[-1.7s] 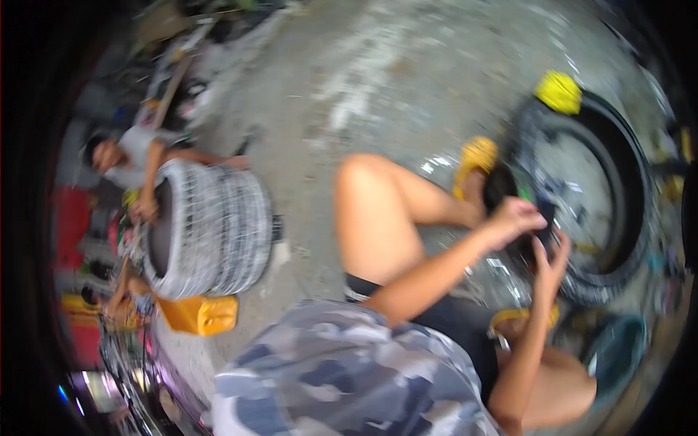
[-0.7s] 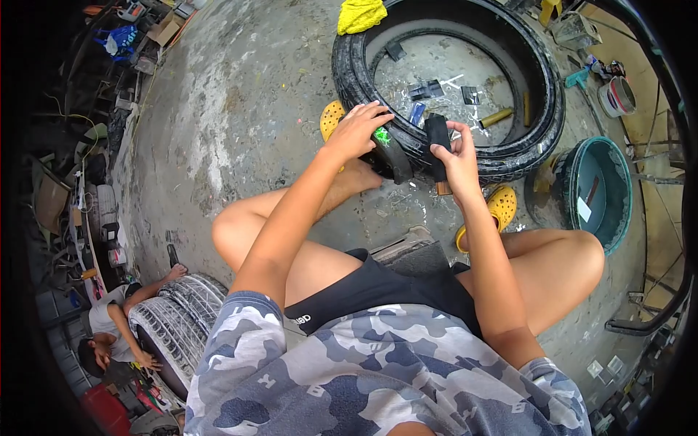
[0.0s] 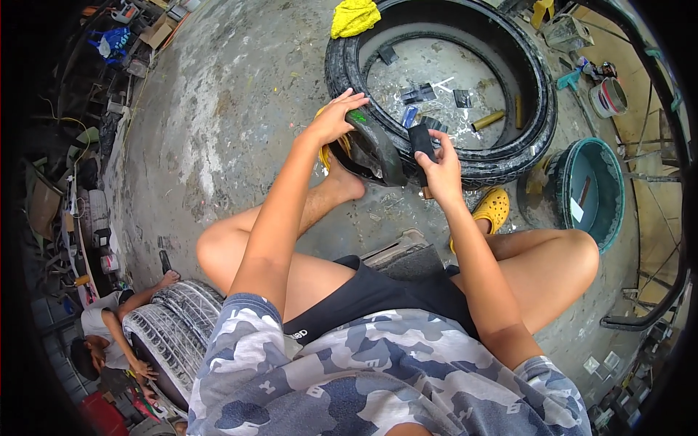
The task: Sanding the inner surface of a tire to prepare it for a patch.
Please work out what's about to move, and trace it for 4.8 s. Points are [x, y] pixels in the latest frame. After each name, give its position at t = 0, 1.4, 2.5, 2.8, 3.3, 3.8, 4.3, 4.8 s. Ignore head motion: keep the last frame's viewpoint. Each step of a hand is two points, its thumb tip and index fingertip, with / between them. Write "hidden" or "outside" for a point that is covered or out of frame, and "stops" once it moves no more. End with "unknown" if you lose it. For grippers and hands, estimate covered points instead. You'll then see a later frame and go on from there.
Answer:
wooden sanding block wrapped in black sandpaper: [423, 155] [379, 137] [377, 131] [396, 150] [381, 133] [367, 130] [383, 143] [398, 160]
left hand: [353, 129]/[369, 99] [363, 134]/[356, 125] [368, 134]/[359, 120] [372, 135]/[363, 121] [369, 134]/[363, 118] [361, 137]/[354, 122] [366, 136]/[359, 121] [368, 137]/[362, 122]
right hand: [418, 154]/[428, 133] [379, 142]/[368, 118] [380, 134]/[362, 110] [400, 155]/[385, 135] [390, 137]/[371, 119] [376, 133]/[353, 118] [393, 147]/[372, 133] [413, 164]/[388, 152]

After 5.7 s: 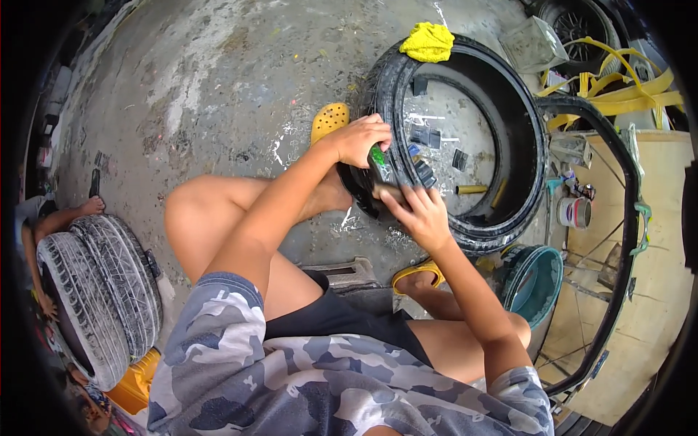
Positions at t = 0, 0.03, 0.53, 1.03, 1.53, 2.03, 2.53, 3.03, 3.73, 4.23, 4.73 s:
wooden sanding block wrapped in black sandpaper: [393, 194] [386, 185] [376, 165] [380, 183] [396, 199] [389, 167] [410, 159] [421, 204] [401, 200] [400, 219] [406, 176]
left hand: [376, 160]/[378, 147] [374, 161]/[377, 147] [370, 159]/[372, 147] [368, 159]/[373, 147] [376, 160]/[377, 148] [371, 156]/[377, 144] [371, 157]/[373, 145] [367, 155]/[363, 144] [371, 158]/[373, 145] stops
right hand: [402, 210]/[385, 192] [397, 202]/[379, 182] [387, 188]/[369, 165] [391, 200]/[373, 179] [400, 204]/[394, 184] [396, 177]/[392, 152] [410, 167]/[416, 145] [418, 200]/[432, 184] [399, 205]/[419, 188] [398, 216]/[412, 196] [401, 184]/[414, 166]

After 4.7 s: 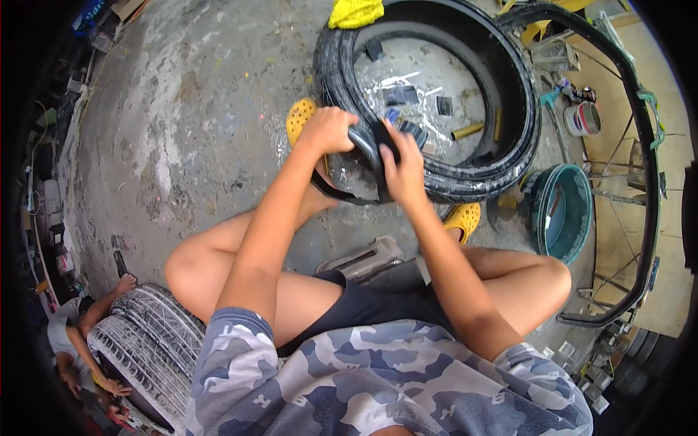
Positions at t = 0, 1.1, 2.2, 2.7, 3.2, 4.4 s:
wooden sanding block wrapped in black sandpaper: [387, 144] [372, 131] [383, 145] [388, 183] [376, 135] [398, 196]
right hand: [386, 154]/[391, 131] [378, 146]/[382, 121] [382, 159]/[388, 132] [384, 178]/[391, 148] [379, 147]/[387, 120] [393, 193]/[403, 172]

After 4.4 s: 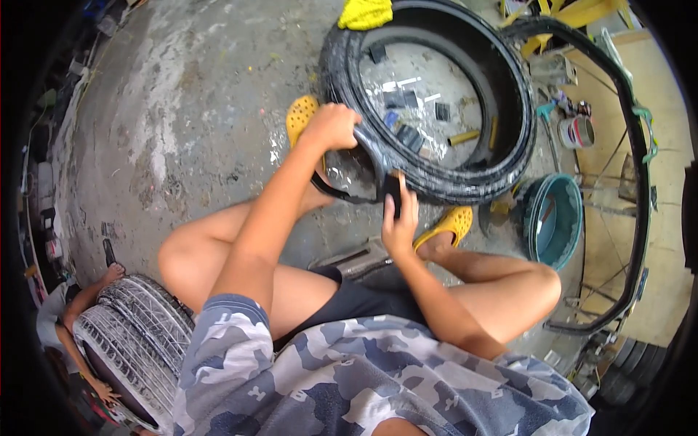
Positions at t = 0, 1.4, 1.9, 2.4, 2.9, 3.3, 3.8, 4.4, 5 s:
black ring-shaped plastic housing with green patch: [361, 159] [354, 162] [359, 157] [350, 163] [350, 160] [352, 158] [348, 156] [349, 160] [347, 165]
wooden sanding block wrapped in black sandpaper: [393, 195] [375, 154] [383, 180] [361, 144] [378, 170] [387, 170] [385, 165] [345, 138] [327, 126]
left hand: [345, 136]/[352, 124] [351, 133]/[355, 120] [352, 135]/[353, 123] [351, 134]/[352, 123] [348, 136]/[348, 126] [350, 136]/[351, 126] [326, 129]/[315, 115] [326, 127]/[325, 124] [319, 130]/[320, 128]
right hand: [388, 192]/[399, 172] [391, 176]/[363, 157] [393, 189]/[367, 175] [381, 170]/[354, 149] [391, 182]/[368, 164] [397, 182]/[377, 160] [396, 174]/[368, 160] [360, 145]/[332, 134] [348, 143]/[322, 129]

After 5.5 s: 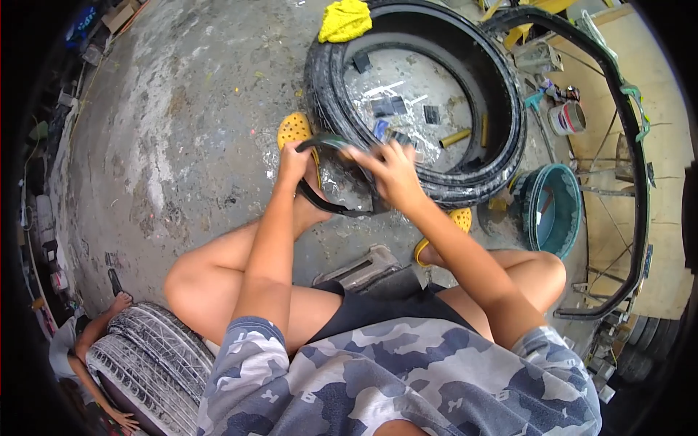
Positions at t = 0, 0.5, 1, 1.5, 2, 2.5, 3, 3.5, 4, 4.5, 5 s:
black ring-shaped plastic housing with green patch: [342, 170] [346, 170] [341, 170] [336, 169] [340, 171] [351, 171] [350, 173] [355, 169] [365, 134] [460, 95] [465, 112]
wooden sanding block wrapped in black sandpaper: [360, 156] [389, 183] [386, 182] [383, 169] [387, 183] [351, 128] [348, 133] [560, 154] [528, 199] [549, 187] [541, 120]
left hand: [313, 145]/[311, 146] [310, 146]/[308, 148] [309, 139]/[309, 144] [306, 141]/[304, 147] [307, 144]/[306, 145] [314, 144]/[313, 145] [314, 144]/[314, 145] [320, 142]/[320, 151] [392, 128]/[383, 120] [482, 92]/[473, 95] [491, 107]/[488, 111]
right hand: [379, 172]/[350, 153] [388, 188]/[384, 166] [382, 178]/[388, 154] [384, 182]/[391, 157] [382, 183]/[388, 158] [359, 141]/[348, 118] [357, 144]/[342, 121] [552, 158]/[560, 135] [532, 190]/[529, 187] [547, 185]/[542, 180] [513, 103]/[511, 92]

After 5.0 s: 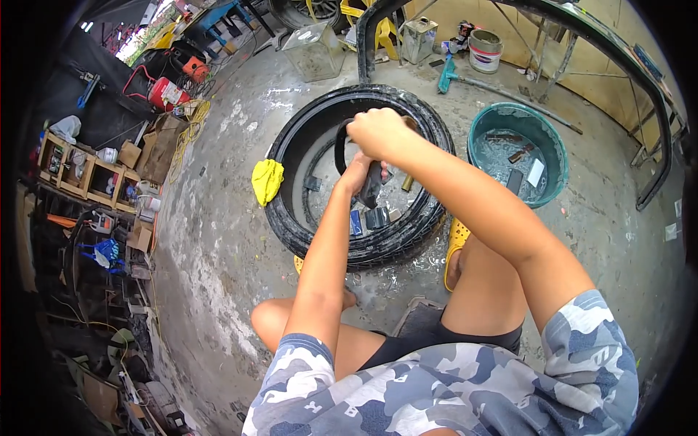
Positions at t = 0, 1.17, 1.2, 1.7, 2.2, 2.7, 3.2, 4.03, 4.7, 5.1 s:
black ring-shaped plastic housing with green patch: [366, 172] [371, 176] [370, 177] [370, 179] [357, 182] [378, 186] [387, 210] [381, 196] [350, 275] [361, 272]
wooden sanding block wrapped in black sandpaper: [401, 123] [395, 128] [394, 132] [393, 149] [403, 133] [404, 128] [406, 131] [429, 205] [404, 228] [398, 235]
left hand: [378, 149]/[382, 153] [385, 187]/[384, 173] [385, 186]/[383, 171] [379, 169]/[384, 172] [384, 192]/[379, 168] [392, 194]/[385, 196] [412, 231]/[402, 213] [396, 219]/[381, 209] [392, 288]/[383, 287] [402, 272]/[387, 263]
right hand: [366, 144]/[363, 136] [407, 128]/[397, 123] [406, 131]/[396, 126] [408, 148]/[395, 140] [416, 135]/[404, 127] [414, 131]/[401, 117] [415, 134]/[400, 117] [423, 198]/[433, 183] [398, 224]/[402, 207] [392, 233]/[392, 214]

